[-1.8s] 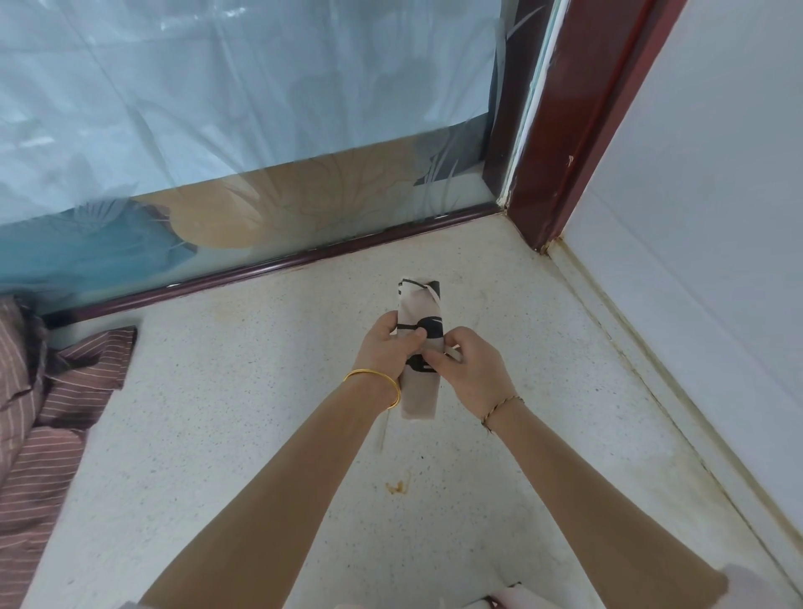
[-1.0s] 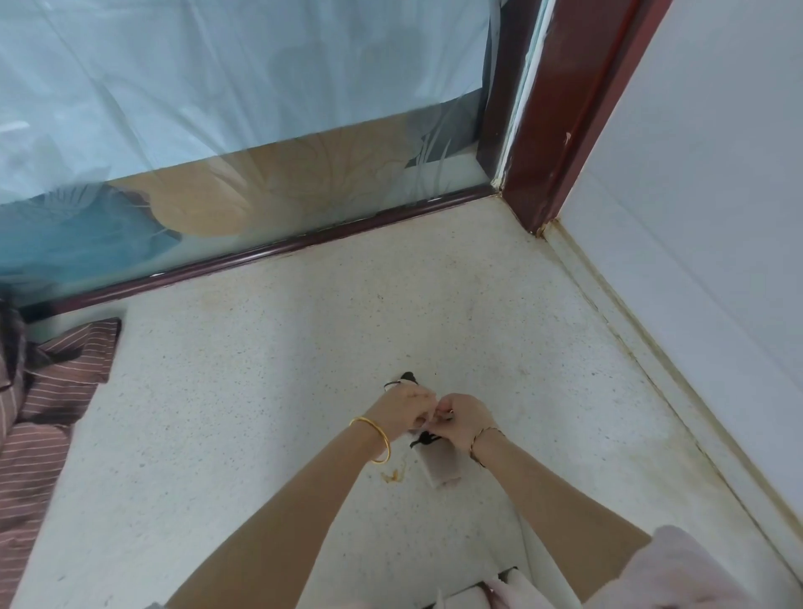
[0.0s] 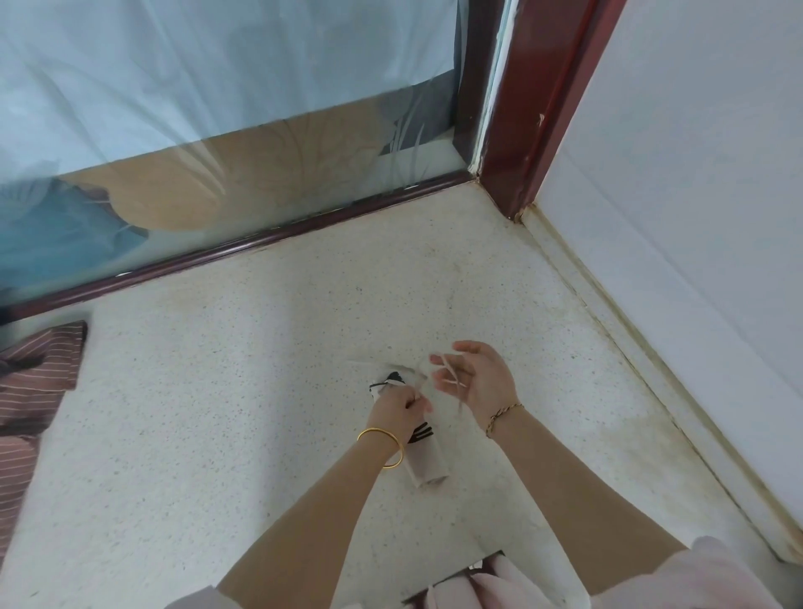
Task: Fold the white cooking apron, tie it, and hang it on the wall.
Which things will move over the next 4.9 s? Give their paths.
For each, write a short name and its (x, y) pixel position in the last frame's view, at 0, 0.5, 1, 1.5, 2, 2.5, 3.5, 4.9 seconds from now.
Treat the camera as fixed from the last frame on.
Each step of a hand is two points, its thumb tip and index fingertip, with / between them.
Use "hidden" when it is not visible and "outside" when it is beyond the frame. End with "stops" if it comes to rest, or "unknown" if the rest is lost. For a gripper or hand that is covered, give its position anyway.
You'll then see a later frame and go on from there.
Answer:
white apron with black cutlery print: (418, 433) (414, 434) (408, 435) (436, 357) (405, 425) (403, 428) (398, 431) (387, 404)
left hand: (421, 397)/(428, 411) (421, 404)/(427, 415) (386, 416)/(384, 427) (405, 364)/(396, 361) (405, 404)/(409, 398) (406, 406)/(408, 420) (396, 407)/(401, 402) (365, 387)/(351, 410)
right hand: (459, 361)/(454, 352) (410, 387)/(419, 409) (438, 409)/(432, 415) (439, 325)/(435, 325) (424, 397)/(422, 404) (414, 374)/(410, 390) (415, 404)/(401, 406) (438, 391)/(456, 411)

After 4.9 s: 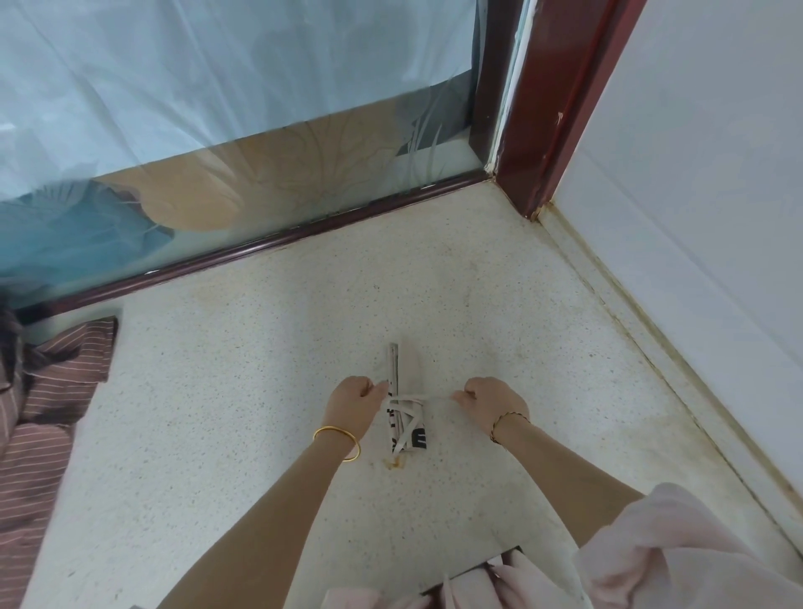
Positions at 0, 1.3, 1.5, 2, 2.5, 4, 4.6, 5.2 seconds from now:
white apron with black cutlery print: (405, 399) (410, 431) (410, 430) (417, 408) (424, 404) (453, 320) outside hidden
left hand: (383, 383)/(370, 405) (407, 388)/(407, 403) (410, 388)/(404, 395) (401, 391)/(412, 386) (412, 389)/(405, 393) (419, 274)/(427, 274) outside unknown
right hand: (455, 387)/(474, 408) (410, 415)/(421, 402) (404, 405)/(413, 395) (417, 395)/(418, 396) (440, 398)/(444, 397) (498, 289)/(496, 289) outside unknown

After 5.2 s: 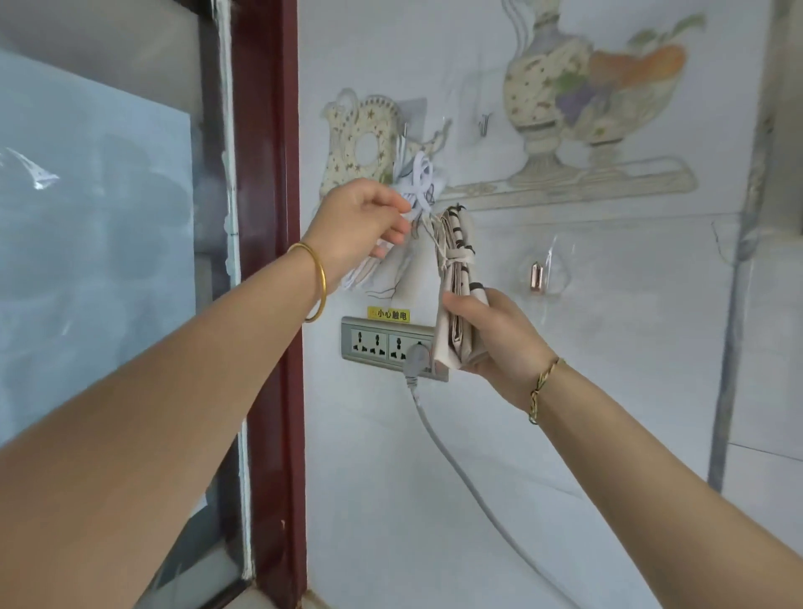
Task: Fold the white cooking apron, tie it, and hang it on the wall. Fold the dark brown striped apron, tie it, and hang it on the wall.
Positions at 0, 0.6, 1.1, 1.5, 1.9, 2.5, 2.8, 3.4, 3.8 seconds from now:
white apron with black cutlery print: (458, 289) (513, 135) (498, 165) (480, 202) (479, 204) hidden hidden hidden hidden
left hand: (395, 211)/(408, 208) (446, 106)/(465, 97) (456, 156)/(481, 136) (424, 179)/(456, 154) (334, 323)/(358, 313) unknown
right hand: (438, 296)/(438, 303) (495, 161)/(510, 164) (473, 190)/(511, 186) (449, 241)/(498, 222) (367, 388)/(380, 367) outside unknown

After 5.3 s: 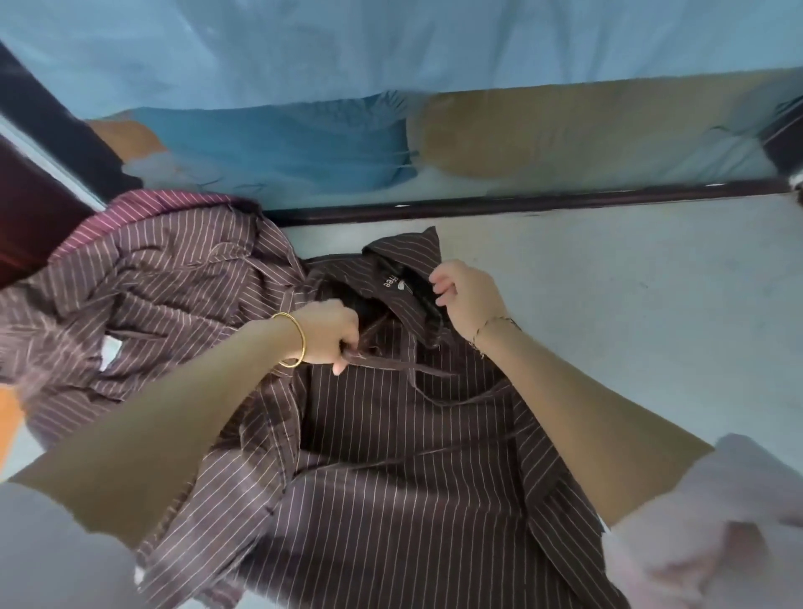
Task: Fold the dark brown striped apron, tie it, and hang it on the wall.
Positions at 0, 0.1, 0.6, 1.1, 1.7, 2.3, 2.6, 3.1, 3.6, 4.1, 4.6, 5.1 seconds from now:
dark brown striped apron: (401, 446) (398, 449) (405, 417) (428, 475) outside outside outside outside outside (744, 404) (602, 413) (584, 425)
left hand: (336, 358)/(339, 368) (319, 394)/(313, 399) (373, 283)/(388, 271) (336, 328)/(359, 293) outside outside outside outside (471, 606)/(429, 555) outside (597, 355)/(586, 330) (581, 329)/(585, 315)
right hand: (449, 286)/(430, 277) (440, 287)/(411, 281) (442, 272)/(430, 223) (554, 313)/(549, 312) outside outside outside outside outside outside (741, 377)/(738, 346) (719, 330)/(718, 300)

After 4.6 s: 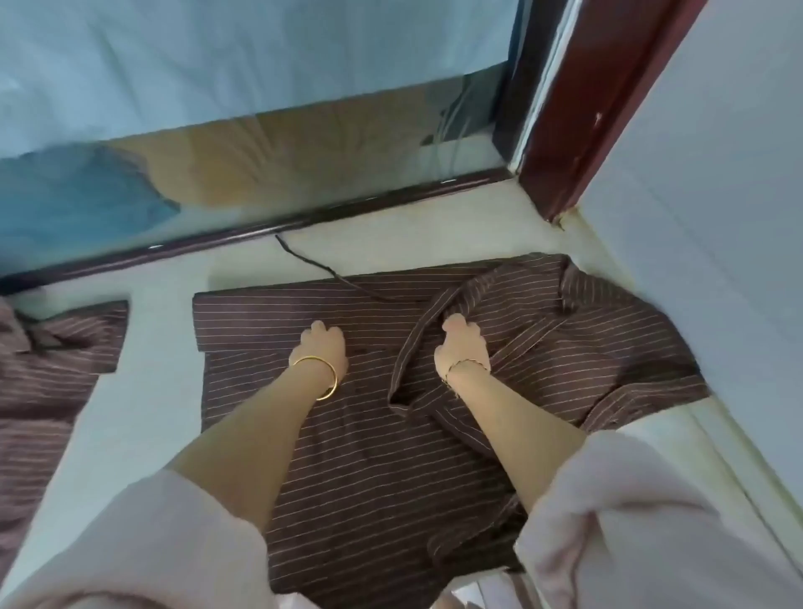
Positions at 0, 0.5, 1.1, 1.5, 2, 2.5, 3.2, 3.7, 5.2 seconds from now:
dark brown striped apron: (401, 402) (395, 418) (388, 412) (382, 401) (382, 401) (382, 401) (382, 401) (365, 370) (359, 374)
left hand: (337, 355)/(333, 333) (331, 332)/(340, 318) (284, 310)/(283, 307) (319, 302)/(321, 261) (236, 359)/(219, 334) (269, 342)/(272, 318) (294, 344)/(289, 311) (438, 400)/(440, 366) (445, 557)/(417, 559)
right hand: (447, 348)/(449, 321) (447, 309)/(445, 282) (451, 258)/(444, 253) (453, 274)/(454, 236) (482, 372)/(467, 362) (323, 394)/(325, 353) (315, 377)/(316, 341) (474, 429)/(484, 406) (466, 554)/(462, 509)

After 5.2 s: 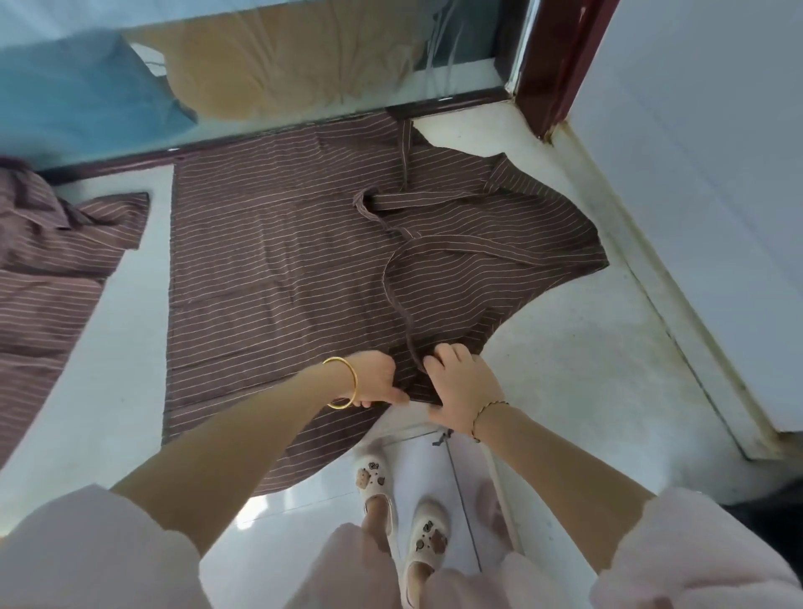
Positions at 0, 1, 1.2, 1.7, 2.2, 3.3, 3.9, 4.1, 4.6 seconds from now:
dark brown striped apron: (351, 276) (344, 259) (347, 248) (366, 322) (339, 266) (329, 283) (324, 259) (325, 262) (337, 255)
left hand: (406, 396)/(381, 395) (343, 374)/(334, 350) (297, 328)/(293, 319) (229, 378)/(236, 366) (210, 196)/(221, 202) (296, 188)/(287, 174) (278, 193)/(270, 182) (318, 177)/(318, 170) (376, 220)/(385, 182)
right hand: (425, 398)/(426, 366) (468, 337)/(451, 295) (486, 306)/(478, 286) (497, 295)/(487, 303) (430, 144)/(422, 146) (335, 157)/(328, 155) (374, 125)/(375, 96) (416, 136)/(409, 118) (442, 146)/(443, 144)

